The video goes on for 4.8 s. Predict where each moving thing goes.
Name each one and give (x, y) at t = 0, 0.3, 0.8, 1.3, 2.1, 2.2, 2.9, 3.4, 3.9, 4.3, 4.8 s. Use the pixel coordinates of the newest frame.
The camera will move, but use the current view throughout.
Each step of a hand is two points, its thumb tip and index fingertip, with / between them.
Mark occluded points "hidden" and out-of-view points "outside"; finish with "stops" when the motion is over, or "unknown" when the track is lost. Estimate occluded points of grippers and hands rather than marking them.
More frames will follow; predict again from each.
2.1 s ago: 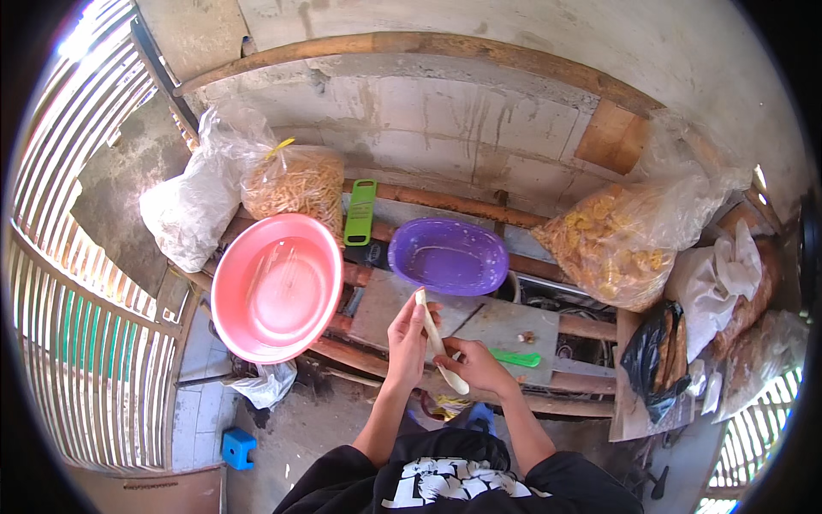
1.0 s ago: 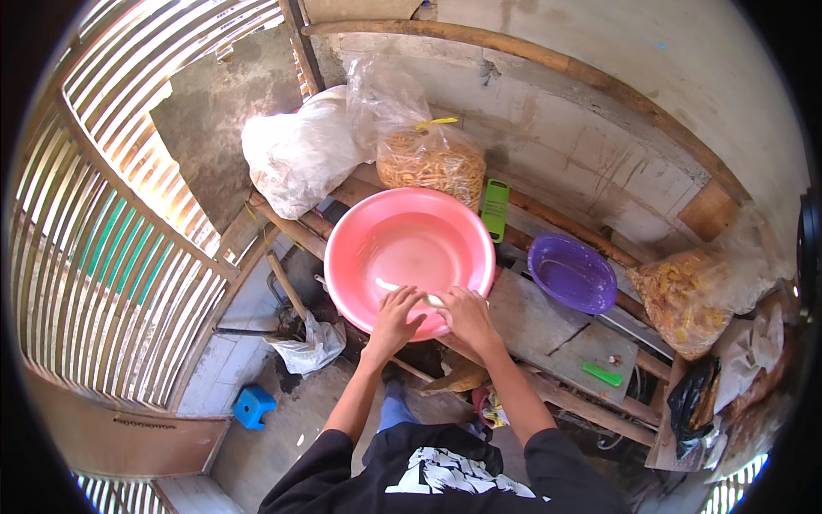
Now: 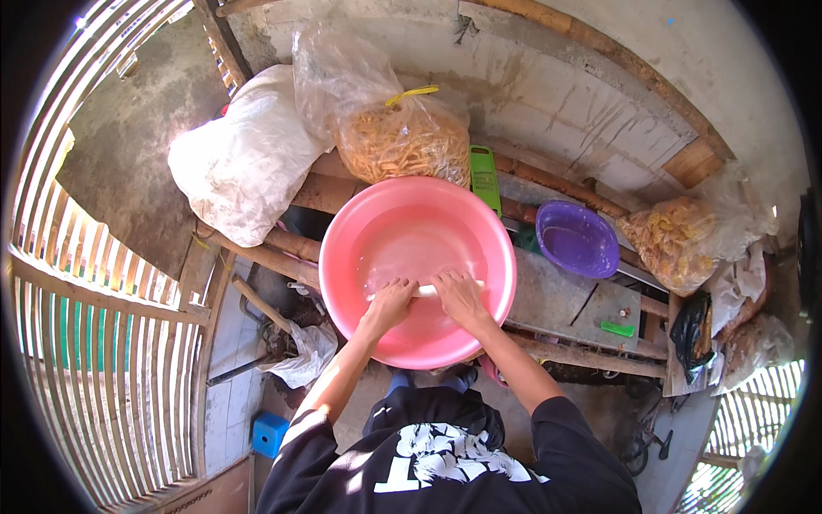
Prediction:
right hand: (443, 297)/(434, 280) (437, 303)/(432, 290) (444, 310)/(445, 291) (450, 298)/(442, 284) (438, 301)/(435, 286) (429, 301)/(427, 286) (428, 299)/(422, 285) (443, 292)/(443, 279) (445, 312)/(447, 302) (440, 301)/(441, 289) (435, 300)/(433, 285)

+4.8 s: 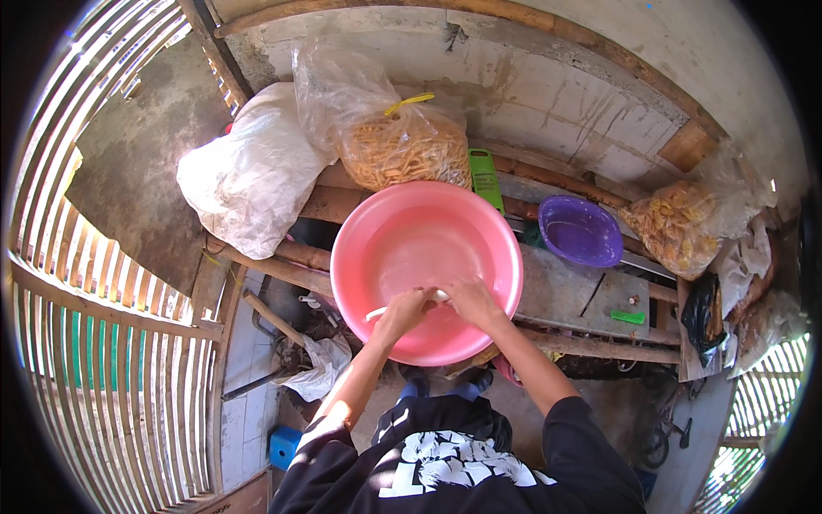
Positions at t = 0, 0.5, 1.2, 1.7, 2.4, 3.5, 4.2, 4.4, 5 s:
left hand: (433, 309)/(433, 300) (425, 310)/(426, 300) (405, 312)/(400, 306) (419, 310)/(414, 304) (406, 305)/(401, 299) (417, 307)/(412, 301) (424, 313)/(426, 300) (415, 307)/(413, 299) (408, 304)/(398, 301)
right hand: (446, 306)/(443, 291) (451, 307)/(452, 288) (465, 302)/(467, 287) (456, 309)/(455, 296) (455, 304)/(460, 295) (442, 311)/(439, 293) (446, 315)/(448, 301) (450, 311)/(444, 290) (454, 301)/(459, 293)

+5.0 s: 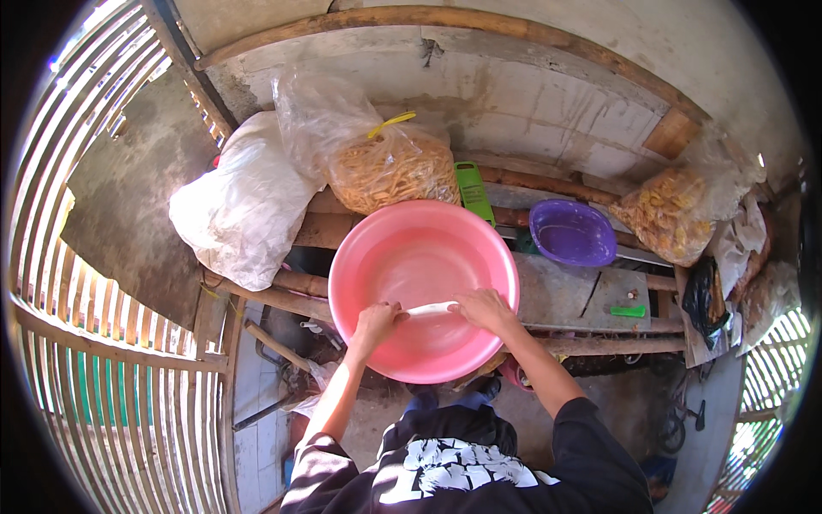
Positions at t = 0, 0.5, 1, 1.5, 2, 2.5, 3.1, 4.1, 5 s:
peeled white cassava root: (428, 310) (433, 305) (428, 308) (443, 279) (456, 292) (459, 318) (500, 326) (492, 346) (504, 338)
green utility knife: (627, 311) (627, 311) (627, 311) (627, 311) (627, 311) (627, 311) (627, 311) (588, 309) (594, 277)
left hand: (406, 321)/(396, 319) (410, 320)/(401, 318) (425, 319)/(432, 305) (406, 284)/(410, 277) (456, 294)/(464, 289) (462, 305)/(470, 304) (505, 332)/(502, 317) (501, 349)/(491, 337) (520, 333)/(512, 323)
right hand: (451, 314)/(456, 306) (455, 310)/(468, 302) (452, 318)/(440, 302) (474, 313)/(477, 300) (482, 323)/(470, 336) (472, 342)/(471, 335) (535, 337)/(536, 332) (543, 332)/(545, 323) (553, 300)/(562, 288)

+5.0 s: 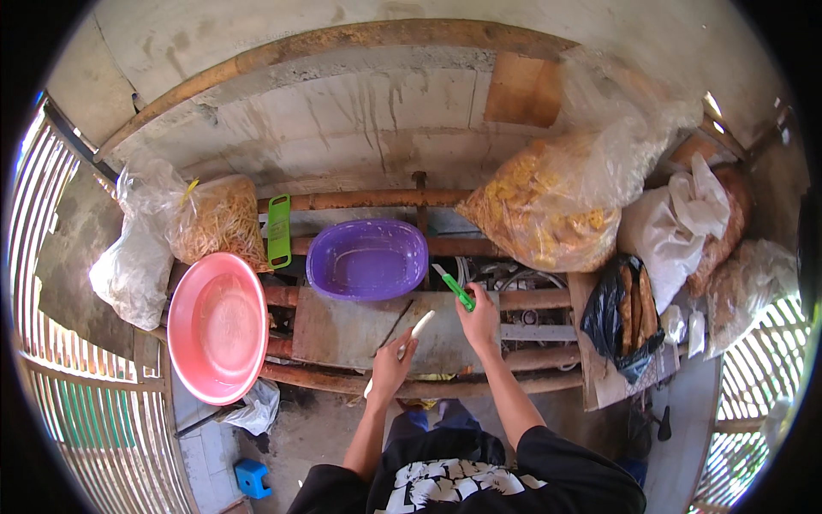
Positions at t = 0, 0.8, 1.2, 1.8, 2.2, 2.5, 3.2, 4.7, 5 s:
peeled white cassava root: (399, 350) (381, 345) (375, 342) (375, 347) (366, 367) (363, 367) (370, 338) (361, 346) (363, 347)
green utility knife: (457, 289) (444, 314) (439, 329) (429, 350) (410, 348) (401, 352) (434, 347) (410, 351) (412, 351)
left hand: (415, 344)/(410, 333) (399, 339)/(395, 324) (395, 339)/(395, 324) (396, 337)/(396, 323) (384, 360)/(383, 332) (383, 354)/(382, 326) (401, 349)/(418, 326) (401, 342)/(409, 331) (403, 342)/(411, 331)
right hand: (458, 304)/(468, 291) (437, 343)/(431, 324) (451, 346)/(452, 329) (451, 362)/(456, 347) (435, 362)/(434, 341) (426, 364)/(425, 344) (452, 365)/(458, 346) (415, 382)/(424, 353) (417, 382)/(426, 353)

